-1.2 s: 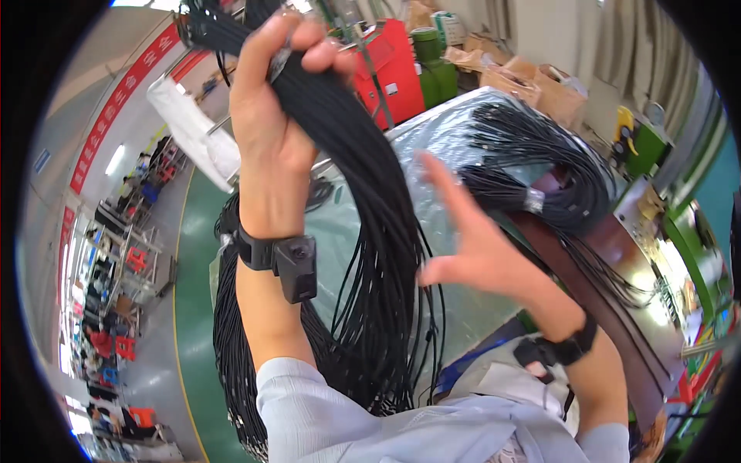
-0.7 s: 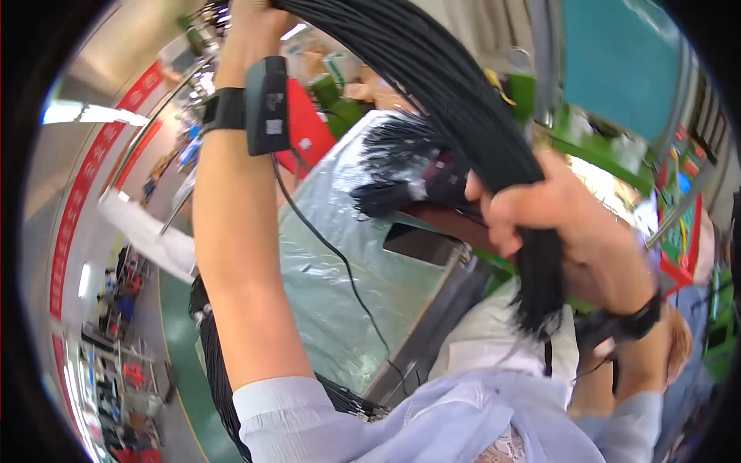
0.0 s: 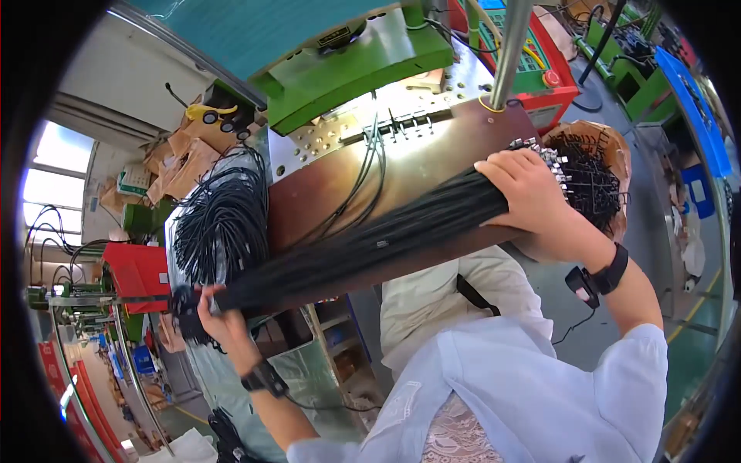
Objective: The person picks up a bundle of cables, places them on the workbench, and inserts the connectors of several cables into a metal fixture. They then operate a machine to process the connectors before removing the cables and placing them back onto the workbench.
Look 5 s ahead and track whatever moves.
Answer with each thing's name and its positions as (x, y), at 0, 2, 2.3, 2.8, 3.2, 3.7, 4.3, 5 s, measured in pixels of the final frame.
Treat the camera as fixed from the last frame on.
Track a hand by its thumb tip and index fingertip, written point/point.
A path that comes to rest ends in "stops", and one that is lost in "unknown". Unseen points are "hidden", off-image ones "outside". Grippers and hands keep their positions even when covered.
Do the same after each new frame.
large tied bundle of black cables: (370, 245) (382, 258) stops
group of four black cables: hidden (429, 160) (482, 144) (354, 284) (390, 268) (383, 277) (389, 271) (403, 271)
slotted metal fixture bar: (396, 123) (396, 123) (396, 123) (398, 155) (387, 171) (382, 171) (392, 171) (392, 166)
black plastic molding runner: (399, 130) (560, 114) hidden hidden hidden hidden hidden hidden
left hand: (204, 295)/(199, 280) (442, 163)/(434, 155) (498, 160)/(502, 180) (410, 220)/(434, 221) (398, 219)/(427, 225) (398, 220)/(434, 231) (394, 201)/(430, 216) (397, 200)/(431, 210)
right hand: (493, 216)/(484, 167) (577, 135)/(563, 111) (557, 138)/(536, 107) (430, 158)/(420, 143) (422, 182)/(414, 171) (416, 186)/(404, 176) (438, 178)/(428, 172) (434, 177)/(427, 169)

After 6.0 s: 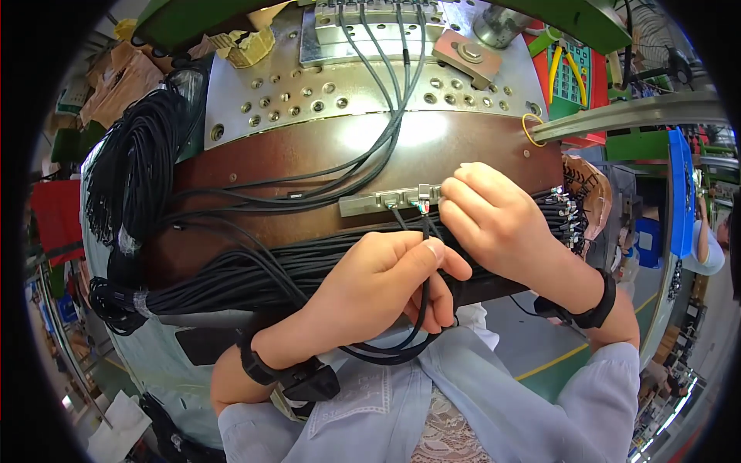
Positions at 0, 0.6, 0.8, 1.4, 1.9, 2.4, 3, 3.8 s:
group of four black cables: (326, 188) (326, 188) (326, 188) (388, 151) (77, 151) hidden hidden hidden
group of four black cables: (394, 351) (399, 355) (372, 353) (372, 353) (372, 353) (421, 236) (336, 196) (336, 196)
slotted metal fixture bar: (415, 197) (437, 189) (408, 194) (439, 194) (439, 194) (354, 67) hidden hidden
slotted metal fixture bar: (376, 10) (376, 10) (376, 10) (381, 26) (367, 122) (393, 127) stops
black plastic molding runner: hidden hidden hidden (386, 38) (370, 136) (397, 145) stops
left hand: (439, 244)/(456, 280) (364, 171)/(379, 174) (349, 49)/(367, 58) (399, 75)/(435, 117) (48, 210)/(66, 200) (430, 163)/(450, 198) (360, 44)/(360, 36) (340, 48)/(335, 10)
right hand: (461, 223)/(453, 202) (482, 201)/(481, 192) (482, 183)/(471, 172) (418, 46)/(424, 32) (416, 130)/(411, 106) (405, 83)/(391, 66) (431, 35)/(425, 27) (416, 39)/(422, 20)

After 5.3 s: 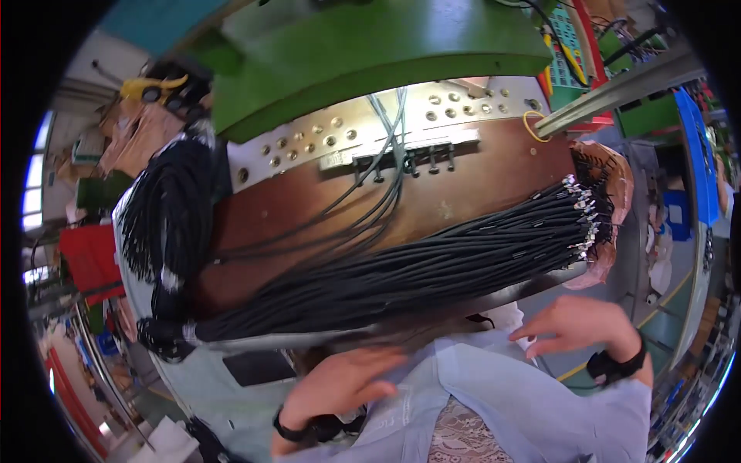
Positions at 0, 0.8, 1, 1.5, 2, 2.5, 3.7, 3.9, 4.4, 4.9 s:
group of four black cables: hidden (297, 270) (309, 280) (452, 245) (526, 304) (435, 297) (420, 377) (422, 387) (450, 364) (444, 376)
slotted metal fixture bar: (399, 148) (399, 148) (399, 148) (426, 165) (445, 165) (417, 230) (428, 222) (431, 228) (440, 219) (434, 222)
left hand: (389, 386)/(392, 353) (299, 285)/(293, 262) (324, 297)/(317, 279) (525, 263)/(510, 252) (542, 309)/(548, 324) (437, 298)/(463, 300) (430, 306)/(458, 320) (448, 298)/(479, 316) (477, 279)/(490, 315) (508, 279)/(500, 328)
right hand: (534, 330)/(520, 313) (648, 181)/(645, 159) (539, 154)/(531, 118) (462, 155)/(446, 136) (478, 163)/(461, 147) (487, 230)/(474, 218) (451, 224)/(444, 218) (460, 228)/(457, 224) (480, 212)/(485, 204) (491, 215)/(488, 207)

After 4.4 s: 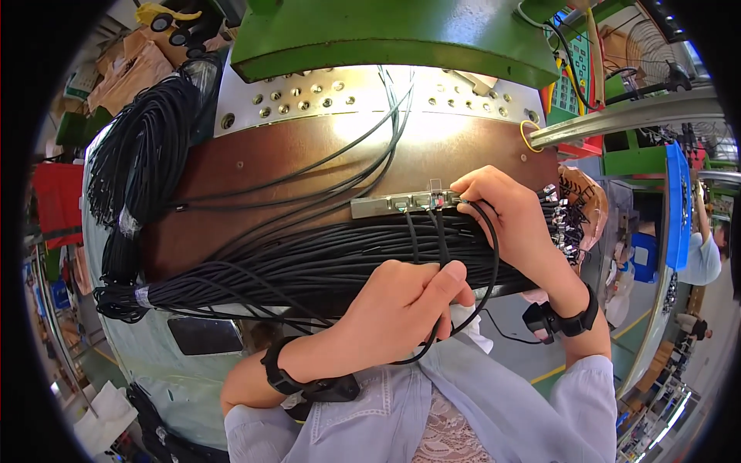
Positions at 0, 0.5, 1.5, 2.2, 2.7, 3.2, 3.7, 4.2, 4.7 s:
group of four black cables: (324, 188) (324, 188) (324, 188) (363, 147) (236, 234) (100, 211) (162, 183) stops
group of four black cables: (417, 351) (411, 361) (421, 321) (376, 328) (376, 328) (376, 328) (399, 304) (339, 192) (302, 206)
slotted metal fixture bar: hidden hidden hidden (404, 19) (356, 95) (371, 110) (393, 124) stops
slotted metal fixture bar: (426, 201) (423, 199) (458, 196) (428, 200) (428, 200) (428, 200) (398, 173) hidden hidden
black plastic molding runner: hidden hidden hidden hidden (360, 109) (373, 125) (400, 133) stops
left hand: (458, 263)/(462, 306) (489, 269)/(472, 319) (414, 219)/(416, 213) (383, 30)/(416, 57) (203, 170)/(201, 229) (38, 246)/(45, 236) (414, 226)/(425, 228) (366, 8)/(393, 22) (361, 40)/(362, 31)
right hand: (465, 204)/(472, 196) (478, 207)/(478, 197) (480, 212)/(482, 199) (461, 30)/(450, 32) (392, 101)/(393, 107) (395, 112)/(401, 105) (430, 175)/(417, 154) (455, 29)/(452, 33) (433, 50)/(430, 34)

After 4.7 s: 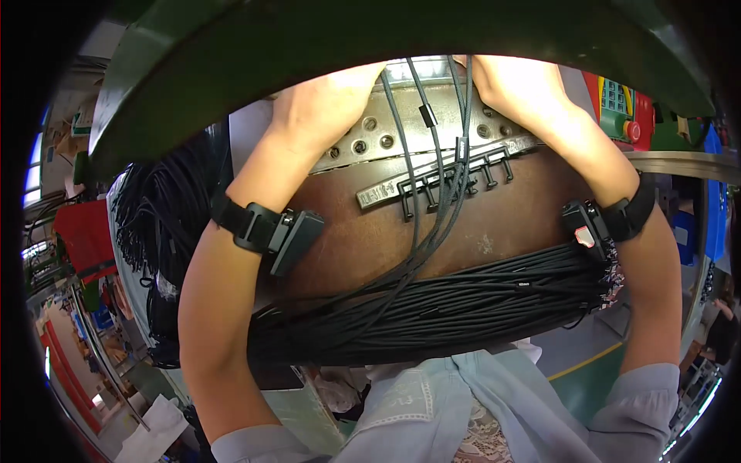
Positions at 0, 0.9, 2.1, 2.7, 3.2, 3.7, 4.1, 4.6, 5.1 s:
group of four black cables: hidden hidden hidden (306, 292) (500, 302) (499, 348) (444, 403) (432, 411) (439, 414)
slotted metal fixture bar: (446, 171) (446, 171) (473, 175) (488, 180) (475, 189) (485, 254) (479, 256) (477, 259) (485, 257)
black plastic molding runner: (457, 182) (457, 182) (489, 205) hidden hidden hidden hidden hidden hidden
left hand: (393, 59)/(392, 46) (349, 346)/(341, 327) (431, 320)/(381, 251) (302, 314)/(297, 299) (543, 317)/(532, 289) (500, 334)/(512, 340) (466, 339)/(484, 348) (455, 329)/(482, 351) (456, 334)/(486, 333)
right hand: (475, 58)/(469, 38) (542, 308)/(554, 286) (521, 181)/(502, 150) (661, 239)/(663, 205) (509, 182)/(502, 160) (539, 249)/(529, 231) (506, 254)/(502, 254) (486, 283)/(473, 283) (508, 268)/(504, 267)

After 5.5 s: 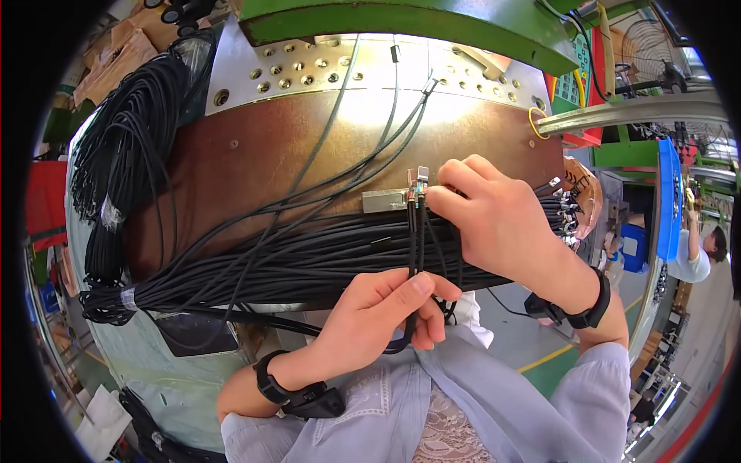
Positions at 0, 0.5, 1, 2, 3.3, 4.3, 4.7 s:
group of four black cables: (301, 199) (301, 199) (301, 199) (301, 199) (368, 169) hidden hidden
group of four black cables: (399, 341) (444, 328) (505, 312) (438, 292) (447, 316) (373, 166) (369, 174)
slotted metal fixture bar: (424, 199) (441, 197) (443, 197) (443, 196) (486, 190) hidden hidden
slotted metal fixture bar: hidden hidden hidden hidden (394, 44) (419, 150) (419, 150)
black plastic molding runner: hidden hidden hidden hidden (388, 59) (435, 179) (435, 179)
left hand: (423, 275)/(451, 298) (437, 235)/(443, 192) (471, 196)/(501, 220) (335, 154)/(341, 146) (347, 140)/(356, 187) (401, 17)/(417, 37) (378, 8)/(376, 12)
right hand: (459, 216)/(453, 204) (485, 202)/(484, 198) (525, 201)/(519, 183) (499, 206)/(504, 195) (431, 63)/(426, 47) (472, 17)/(470, 33) (449, 31)/(441, 20)

